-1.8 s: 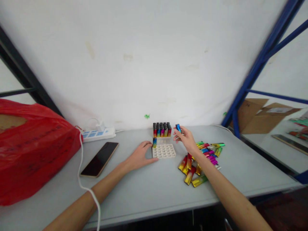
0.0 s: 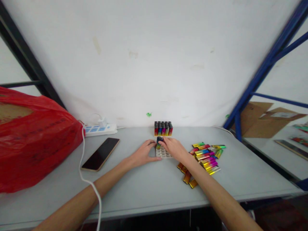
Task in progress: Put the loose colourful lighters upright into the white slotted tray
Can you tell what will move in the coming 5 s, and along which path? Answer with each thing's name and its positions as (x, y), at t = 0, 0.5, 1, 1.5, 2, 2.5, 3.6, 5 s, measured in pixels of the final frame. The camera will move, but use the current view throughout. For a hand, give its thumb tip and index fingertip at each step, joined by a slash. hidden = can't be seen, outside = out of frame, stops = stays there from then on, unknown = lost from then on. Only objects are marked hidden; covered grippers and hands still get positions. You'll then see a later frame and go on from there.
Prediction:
green and gold lighter: hidden hidden hidden hidden (180, 133) (179, 137) (165, 145) (157, 148)
left hand: (161, 160)/(160, 146) (161, 159)/(160, 146) (162, 159)/(160, 146) (161, 159)/(159, 146) (162, 159)/(159, 146) (162, 159)/(160, 145) (162, 159)/(160, 145) (156, 155)/(153, 143)
right hand: (159, 143)/(161, 143) (159, 143)/(161, 143) (160, 147)/(163, 148) (189, 145)/(196, 139) (178, 135)/(182, 121) (173, 132)/(176, 142) (161, 144)/(163, 148) (189, 160)/(187, 147)

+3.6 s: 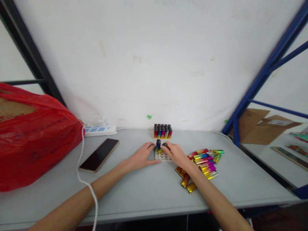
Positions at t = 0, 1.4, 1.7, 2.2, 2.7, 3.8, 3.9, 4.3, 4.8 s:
white slotted tray: (166, 155) (161, 150) (158, 154) (166, 155) (164, 154) stops
green and gold lighter: (164, 148) (155, 151) stops
silver and gold lighter: hidden hidden hidden hidden (207, 174) (172, 136) (172, 136) (170, 140) (163, 150)
left hand: (160, 162)/(159, 148) (155, 157)/(152, 145) (151, 163)/(150, 146) (161, 165)/(158, 149) (159, 162)/(155, 148) stops
right hand: (160, 146)/(162, 151) (187, 164)/(186, 151) (201, 151)/(200, 142) (198, 151)/(194, 145) (205, 163)/(205, 159) (168, 133)/(170, 131) unknown

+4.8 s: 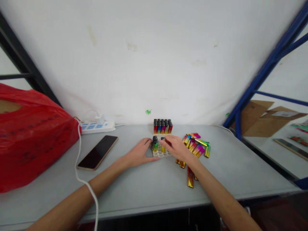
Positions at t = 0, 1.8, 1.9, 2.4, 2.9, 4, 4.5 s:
silver and gold lighter: (163, 146) (155, 149) (155, 149) (155, 149) hidden hidden hidden
blue and gold lighter: hidden hidden (176, 138) (166, 142) (158, 150) (154, 152) (154, 152)
red and gold lighter: hidden hidden hidden hidden hidden (180, 131) (176, 136)

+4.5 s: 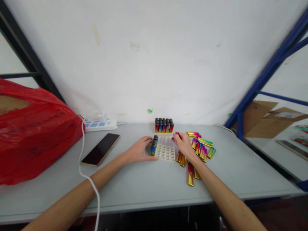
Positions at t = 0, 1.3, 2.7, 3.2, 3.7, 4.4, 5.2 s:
red and gold lighter: (177, 135) (161, 141) (161, 141) (161, 141) (161, 141) hidden hidden
red and gold lighter: hidden hidden (177, 133) (176, 137) (166, 144) (162, 142) (161, 144)
right hand: (172, 132)/(177, 141) (185, 132)/(184, 129) (172, 130)/(172, 137) (170, 134)/(174, 141) (162, 140)/(168, 147) (158, 143)/(162, 142) (183, 136)/(187, 136)

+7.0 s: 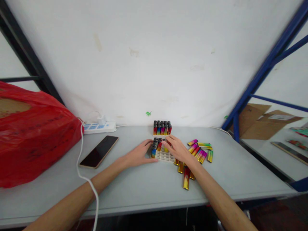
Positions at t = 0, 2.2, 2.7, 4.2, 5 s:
silver and gold lighter: (165, 146) (159, 148) (159, 148) hidden hidden
magenta and gold lighter: hidden (173, 140) (170, 142) (159, 150) (159, 150)
red and gold lighter: (174, 143) (174, 143) (174, 143) (174, 143) (179, 134)
right hand: (163, 140)/(166, 146) (171, 131)/(175, 144) (167, 134)/(165, 142) (178, 137)/(180, 139) (173, 130)/(176, 139)

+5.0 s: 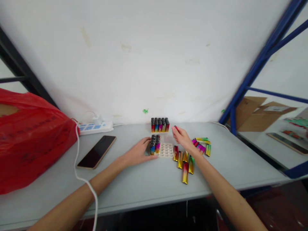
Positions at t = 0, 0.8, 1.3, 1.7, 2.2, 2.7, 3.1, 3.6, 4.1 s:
red and gold lighter: (177, 130) (167, 142) (159, 149) stops
red and gold lighter: (176, 153) (176, 153) (176, 153) (176, 153) (176, 153) (176, 153) (180, 147) (179, 144) (174, 138)
right hand: (171, 127)/(174, 135) (163, 137)/(168, 143) (156, 150)/(162, 151) (156, 149)/(162, 150) (167, 136)/(171, 143) (175, 158)/(175, 147) (173, 152)/(173, 138) (175, 150)/(174, 138) (174, 139)/(174, 135)

